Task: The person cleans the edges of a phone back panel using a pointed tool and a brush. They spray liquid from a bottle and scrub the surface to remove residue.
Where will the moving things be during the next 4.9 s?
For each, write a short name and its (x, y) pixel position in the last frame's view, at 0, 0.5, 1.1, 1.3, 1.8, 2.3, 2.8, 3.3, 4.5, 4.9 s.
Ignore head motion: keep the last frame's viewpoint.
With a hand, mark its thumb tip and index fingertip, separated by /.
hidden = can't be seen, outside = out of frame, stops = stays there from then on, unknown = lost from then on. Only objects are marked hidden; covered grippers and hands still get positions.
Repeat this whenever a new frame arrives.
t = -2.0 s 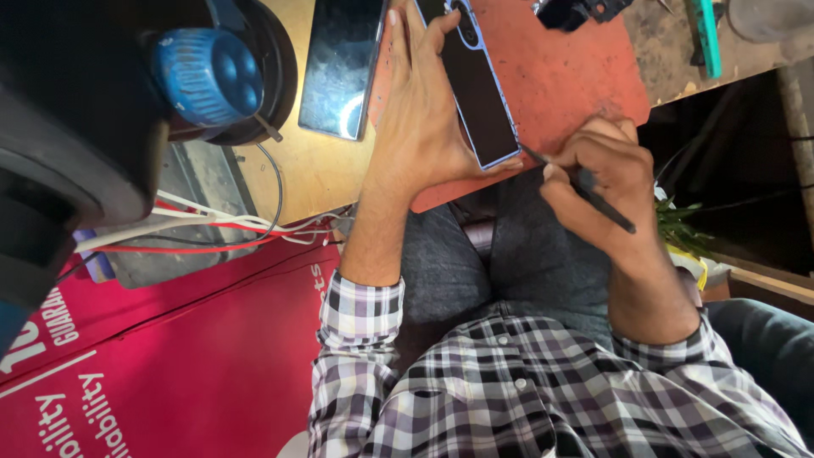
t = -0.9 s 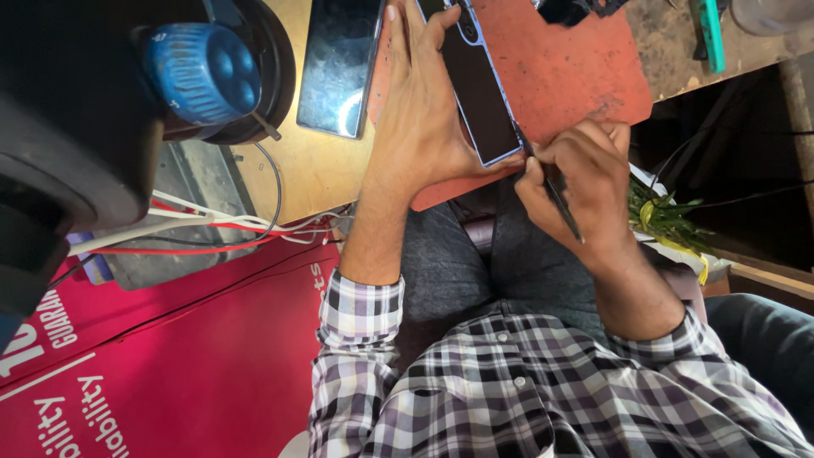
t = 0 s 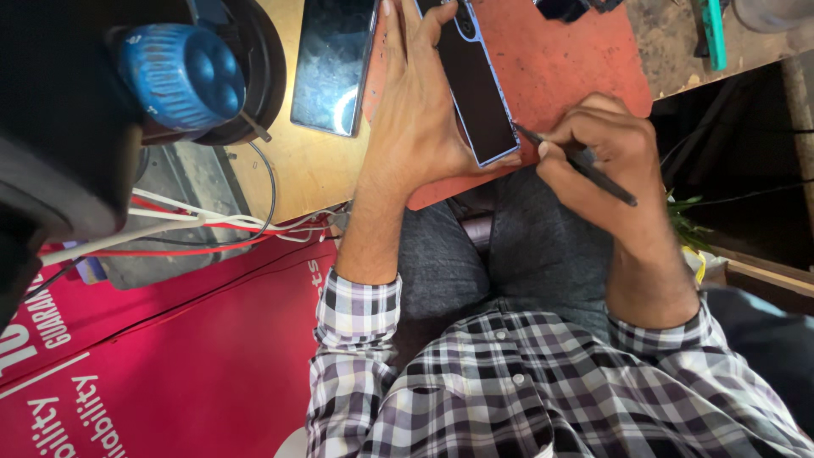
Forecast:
black pointed tweezers: (575, 162) (574, 150) (561, 155) (551, 151) (541, 152) (540, 146) (544, 118) (536, 95) (515, 66) (514, 59)
left hand: (529, 156)/(439, 2) (528, 156)/(441, 2) (527, 146)/(442, 3) (528, 150)/(444, 8) (524, 134)/(447, 4) (523, 136)/(447, 4) (531, 154)/(449, 5) (525, 159)/(473, 38) (521, 159)/(444, 5) (521, 161)/(443, 8)
right hand: (545, 148)/(549, 143) (545, 148)/(554, 143) (531, 149)/(548, 143) (530, 140)/(546, 136) (522, 137)/(537, 134) (523, 130)/(537, 129) (522, 105)/(532, 103) (520, 90)/(529, 91) (499, 62)/(512, 60) (501, 57)/(513, 58)

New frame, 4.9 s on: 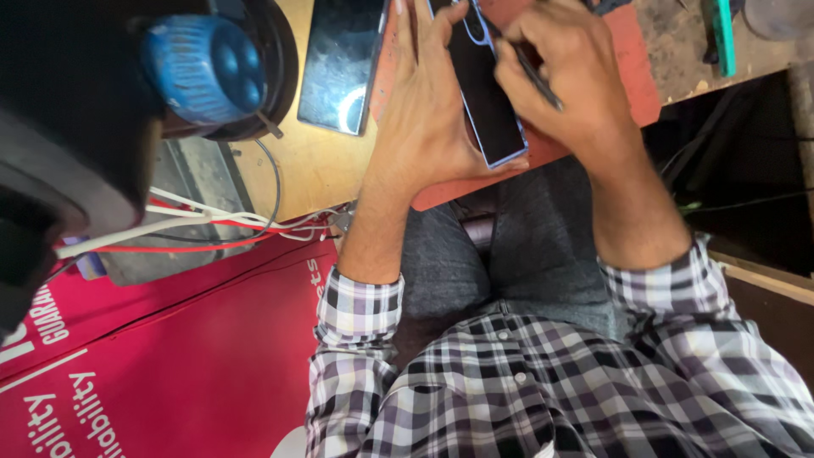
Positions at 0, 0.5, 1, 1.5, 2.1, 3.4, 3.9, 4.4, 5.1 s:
black phone back panel with blue rim: (477, 74) (478, 73) (478, 75) (480, 76) (481, 77) (498, 122) stops
black pointed tweezers: (523, 60) (519, 54) (523, 64) (524, 67) (530, 54) (550, 106) (543, 106) (536, 98) (541, 107)
left hand: (527, 161)/(454, 7) (526, 159)/(457, 7) (527, 157)/(454, 7) (528, 159)/(458, 7) (525, 162)/(460, 8) (541, 213)/(487, 52) (546, 207)/(481, 56) stops
right hand: (510, 58)/(522, 59) (502, 51)/(512, 47) (501, 64)/(518, 59) (505, 55)/(519, 58) (506, 45)/(518, 53) (529, 99)/(543, 100) (522, 98)/(536, 101) (523, 89)/(534, 88) (528, 102)/(540, 100)

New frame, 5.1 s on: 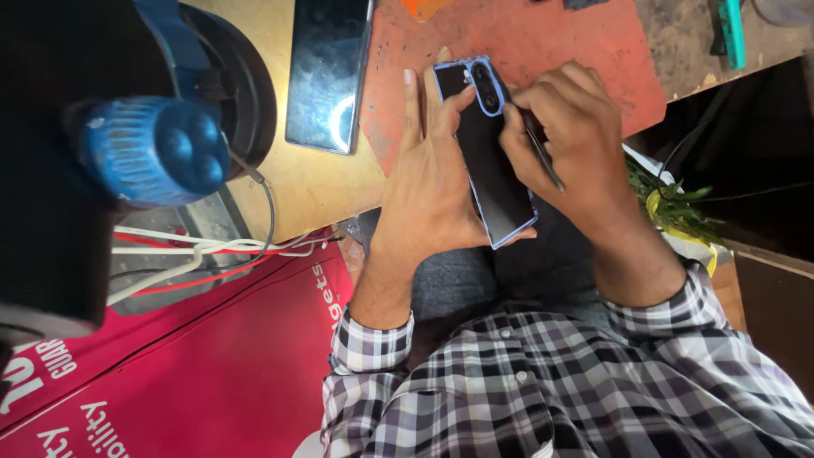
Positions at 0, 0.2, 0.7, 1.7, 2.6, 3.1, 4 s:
black phone back panel with blue rim: (487, 150) (487, 150) (486, 154) (484, 153) (474, 142) (471, 142) (462, 116)
black pointed tweezers: (528, 130) (538, 146) (577, 142) (561, 138) (615, 114) (562, 142) (577, 204)
left hand: (541, 230)/(460, 88) (541, 230)/(459, 86) (538, 233)/(462, 93) (531, 237)/(459, 96) (536, 215)/(439, 84) (534, 214)/(439, 79) (533, 194)/(431, 51)
right hand: (514, 124)/(526, 123) (513, 130)/(525, 128) (553, 118)/(558, 97) (542, 124)/(554, 106) (599, 69)/(611, 54) (532, 124)/(532, 114) (544, 187)/(553, 172)

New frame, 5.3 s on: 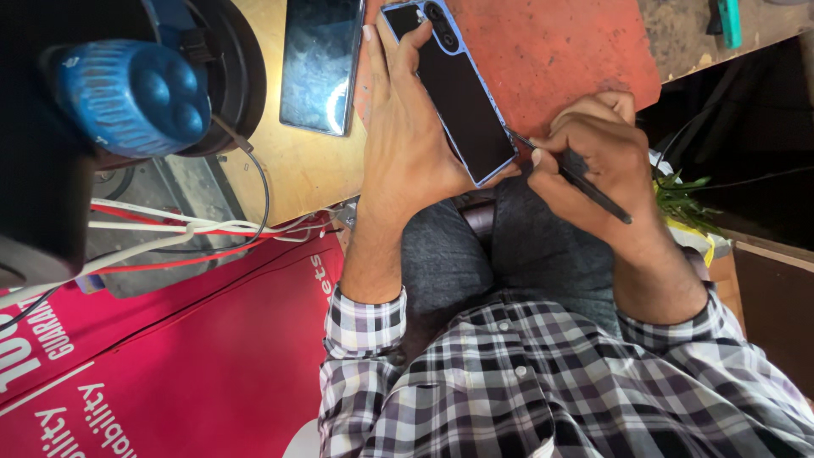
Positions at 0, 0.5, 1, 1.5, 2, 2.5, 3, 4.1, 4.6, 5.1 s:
black pointed tweezers: (568, 172) (570, 168) (564, 169) (570, 172) (568, 169) (560, 178) (559, 174) (593, 106) (552, 12) (552, 12)
green toothbrush: (729, 10) (729, 10) (729, 10) (729, 10) (729, 10) (729, 10) (729, 10) (729, 10) (640, 54) (569, 89)
right hand: (538, 160)/(554, 156) (538, 154)/(545, 150) (534, 155)/(548, 155) (538, 161)/(551, 157) (536, 158)/(552, 156) (527, 163)/(540, 157) (523, 159)/(538, 152) (563, 84)/(568, 73) unknown

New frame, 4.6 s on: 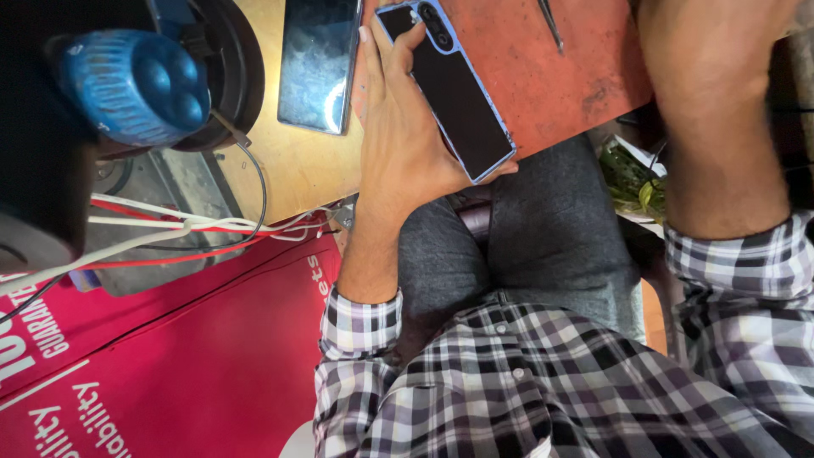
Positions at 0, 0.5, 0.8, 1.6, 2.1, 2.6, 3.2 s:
green toothbrush: (638, 50) (565, 87) (523, 109) (537, 142) (519, 107) (514, 100) (516, 108)
left hand: (520, 165)/(410, 24) (518, 165)/(405, 24) (518, 164)/(403, 24) (516, 160)/(408, 29) (518, 146)/(411, 22) (522, 157)/(405, 26) (525, 153)/(409, 24)

